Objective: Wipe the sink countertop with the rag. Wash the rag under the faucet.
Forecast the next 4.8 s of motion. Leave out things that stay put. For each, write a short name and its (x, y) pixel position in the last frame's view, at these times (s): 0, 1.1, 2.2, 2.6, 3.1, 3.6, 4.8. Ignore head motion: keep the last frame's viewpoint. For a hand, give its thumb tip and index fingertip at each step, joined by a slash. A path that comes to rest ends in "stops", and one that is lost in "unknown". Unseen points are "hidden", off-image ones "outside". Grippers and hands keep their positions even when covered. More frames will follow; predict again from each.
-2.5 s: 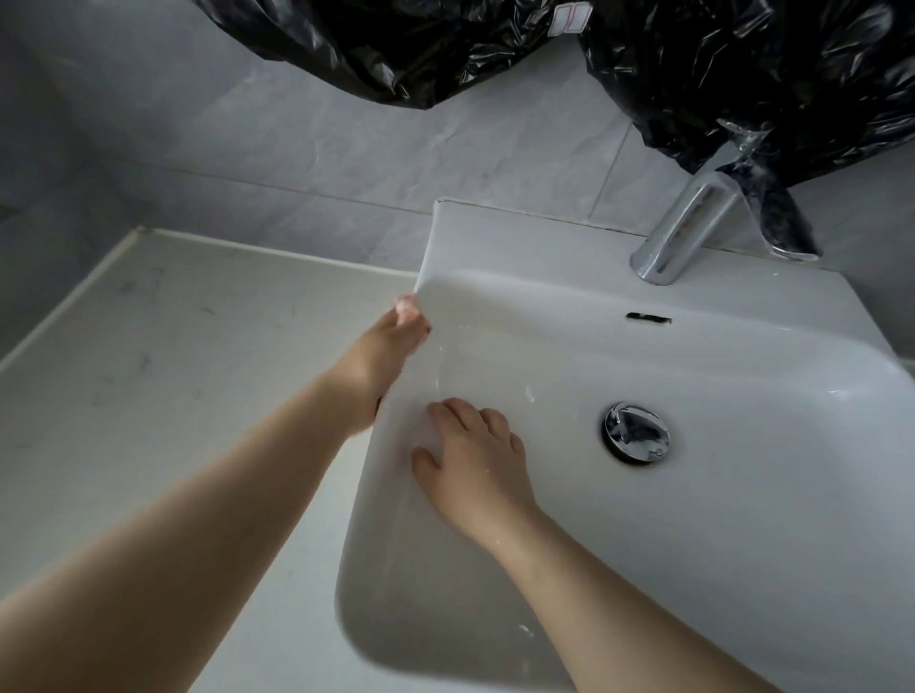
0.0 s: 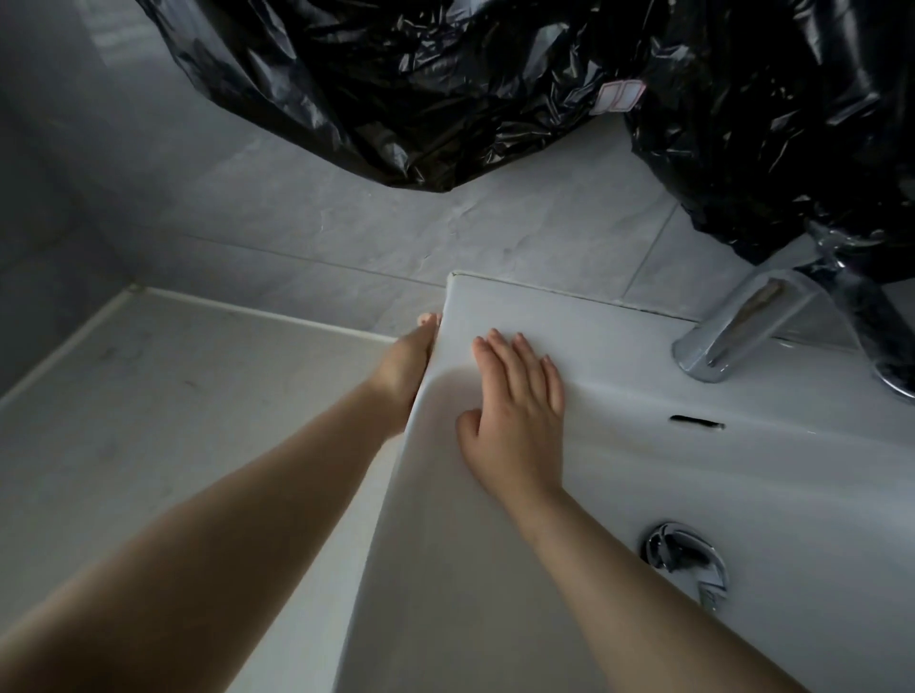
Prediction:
pink dotted rag: (426, 319) (570, 332) (585, 315) (700, 385) (692, 433) (827, 564) (741, 557)
chrome faucet lever: (836, 240) (836, 240) (836, 240) (836, 240) (836, 240) (849, 236) (896, 181)
left hand: (437, 313)/(477, 336) (448, 311)/(443, 292) (454, 314)/(442, 307) (534, 366)/(520, 349) (540, 402)/(556, 356) (826, 267)/(881, 267) (763, 468)/(760, 497)
right hand: (481, 408)/(483, 341) (476, 320)/(471, 291) (491, 304)/(492, 305) (614, 368)/(600, 354) (724, 452)/(689, 423) (872, 457)/(867, 458) (769, 483)/(756, 479)

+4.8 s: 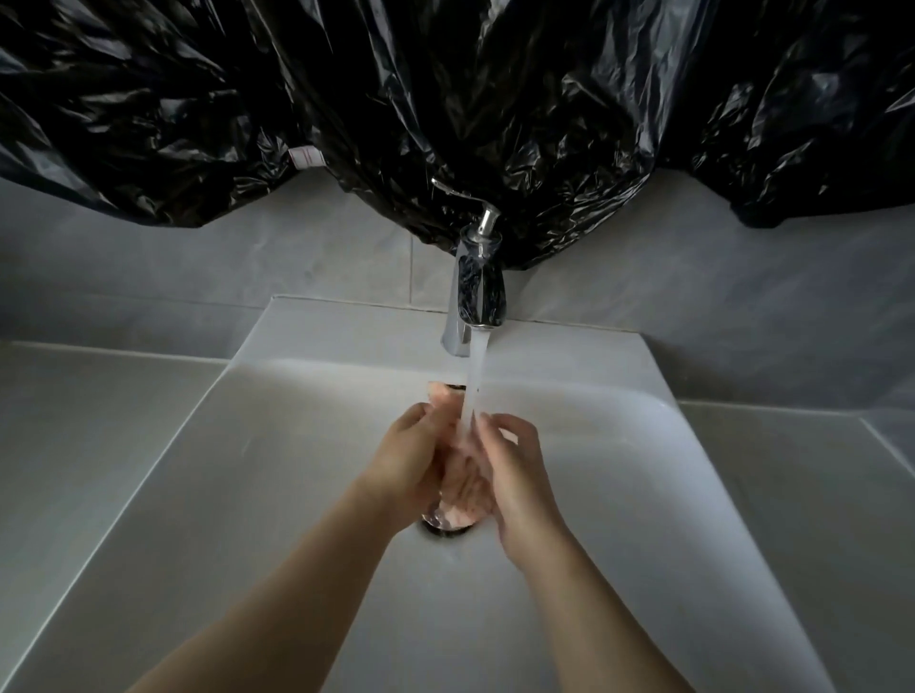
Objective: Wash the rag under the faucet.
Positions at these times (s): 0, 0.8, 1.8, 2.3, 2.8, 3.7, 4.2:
pink dotted rag: (459, 474) (450, 467) (465, 438) (478, 428) (465, 427) (450, 548) (446, 556)
left hand: (462, 403)/(476, 429) (457, 405)/(465, 420) (437, 394)/(439, 392) (469, 456)/(475, 432) (459, 424)/(445, 381) (454, 426)/(477, 446) (452, 420)/(475, 438)
right hand: (472, 415)/(477, 417) (467, 405)/(484, 409) (498, 398)/(483, 405) (504, 385)/(487, 397) (546, 379)/(528, 391) (439, 412)/(449, 451) (445, 409)/(436, 454)

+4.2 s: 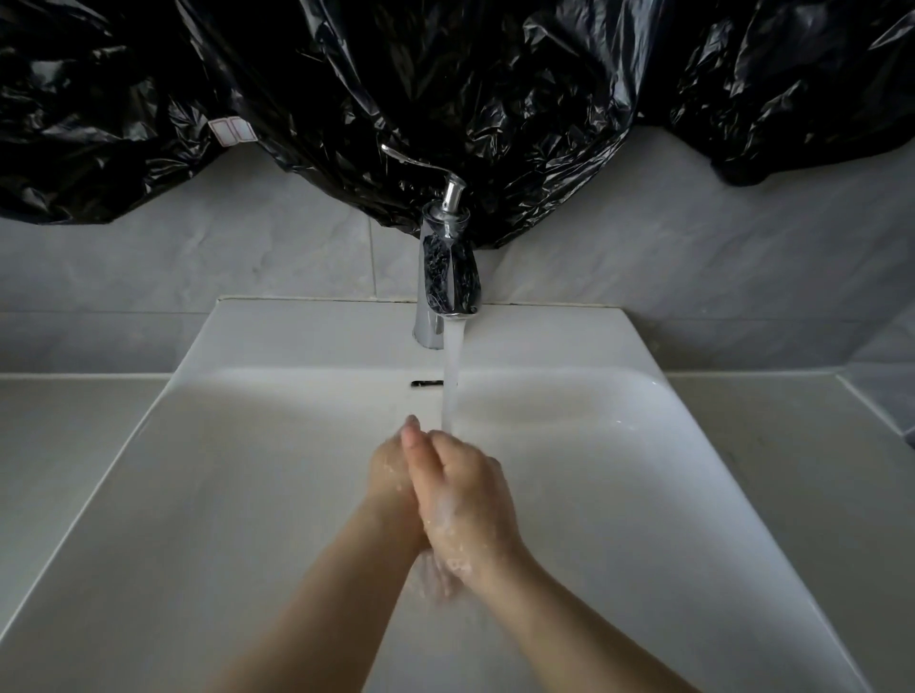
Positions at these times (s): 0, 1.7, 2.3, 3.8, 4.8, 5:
pink dotted rag: (436, 574) hidden (457, 454) (454, 452) (464, 455) (435, 438)
left hand: (431, 420)/(458, 439) (411, 427)/(430, 446) (433, 433)/(443, 448) (455, 445)/(450, 409) (442, 449)/(456, 422) (445, 406)/(441, 417)
right hand: (422, 410)/(417, 461) (375, 423)/(395, 462) (469, 426)/(489, 424) (469, 389)/(444, 414) (476, 404)/(483, 418) (461, 396)/(456, 416)

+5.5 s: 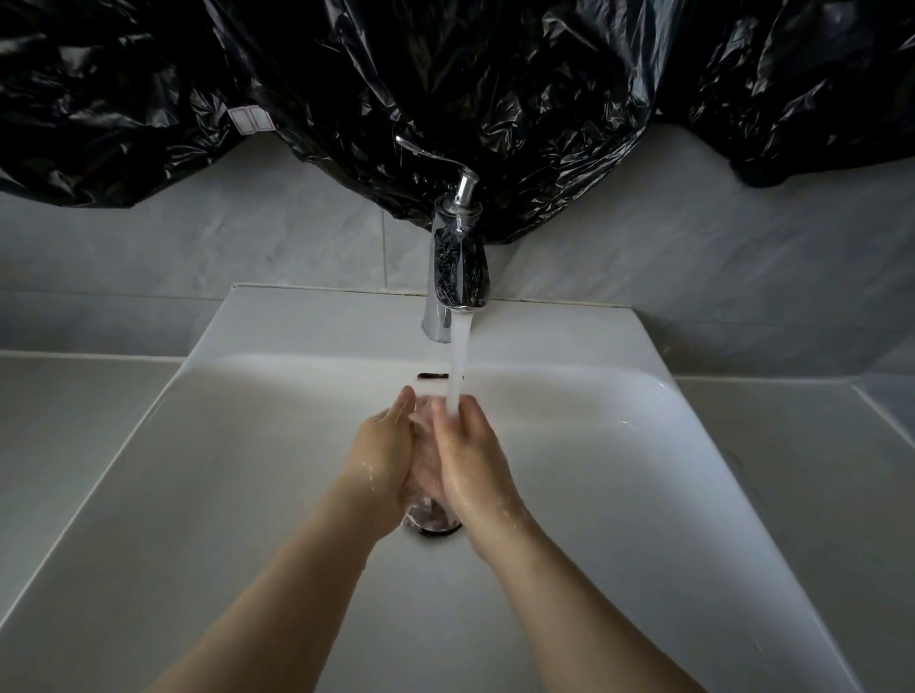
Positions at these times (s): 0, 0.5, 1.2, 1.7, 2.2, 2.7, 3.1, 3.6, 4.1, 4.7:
pink dotted rag: (425, 454) (446, 446) (456, 439) (478, 418) (445, 422) (460, 440) (461, 423) (463, 402) hidden hidden
chrome faucet lever: (436, 157) (436, 157) (440, 163) (434, 186) stops
left hand: (428, 389)/(447, 418) (423, 406)/(435, 413) (460, 259)/(427, 139) (476, 426)/(470, 301) (475, 472)/(475, 458) (447, 452)/(454, 447) (431, 414)/(459, 403) (430, 401)/(441, 364) (472, 508)/(468, 464) (421, 403)/(437, 398)
right hand: (441, 393)/(425, 414) (446, 407)/(409, 422) (457, 405)/(462, 390) (480, 377)/(471, 374) (479, 410)/(448, 360) (483, 448)/(483, 396) (517, 436)/(494, 446) (450, 442)/(473, 352) (472, 465)/(419, 345) (503, 438)/(499, 459)

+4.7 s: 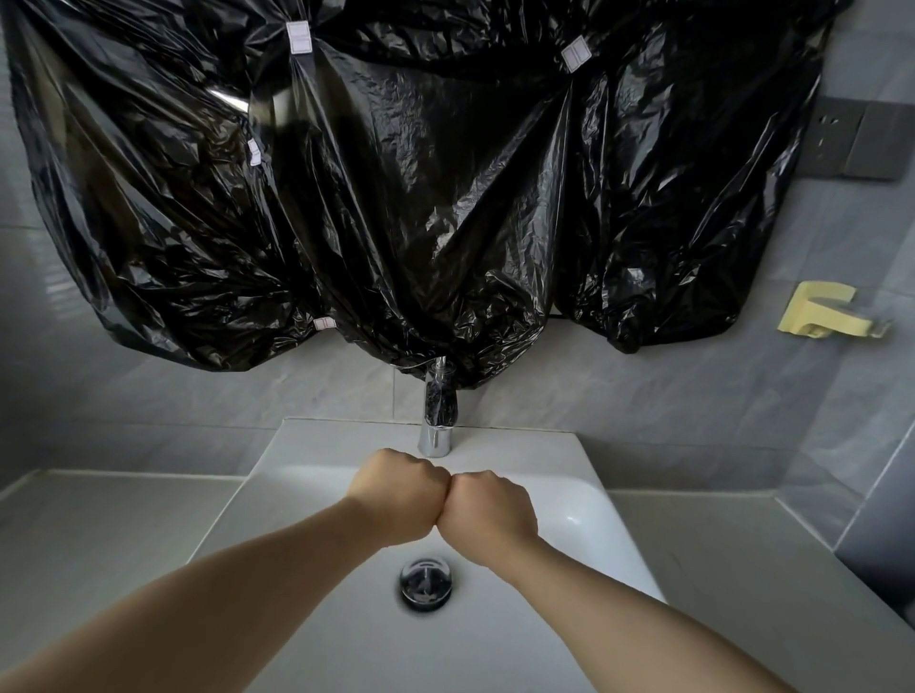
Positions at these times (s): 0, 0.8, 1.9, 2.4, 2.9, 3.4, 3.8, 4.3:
pink dotted rag: hidden (449, 474) (446, 454) (438, 455) (423, 473) (445, 490) (473, 496) (527, 461)
left hand: (415, 486)/(426, 485) (440, 459)/(429, 443) (441, 419)/(432, 426) (394, 404)/(409, 400) (380, 417)/(364, 426) (401, 431)/(406, 456) (451, 458)/(476, 461) (497, 433)/(486, 424)
right hand: (464, 507)/(460, 516) (452, 478)/(451, 467) (477, 379)/(471, 408) (471, 422)/(500, 424) (468, 437)/(481, 449) (485, 436)/(500, 442) (494, 457)/(478, 468) (551, 446)/(561, 436)

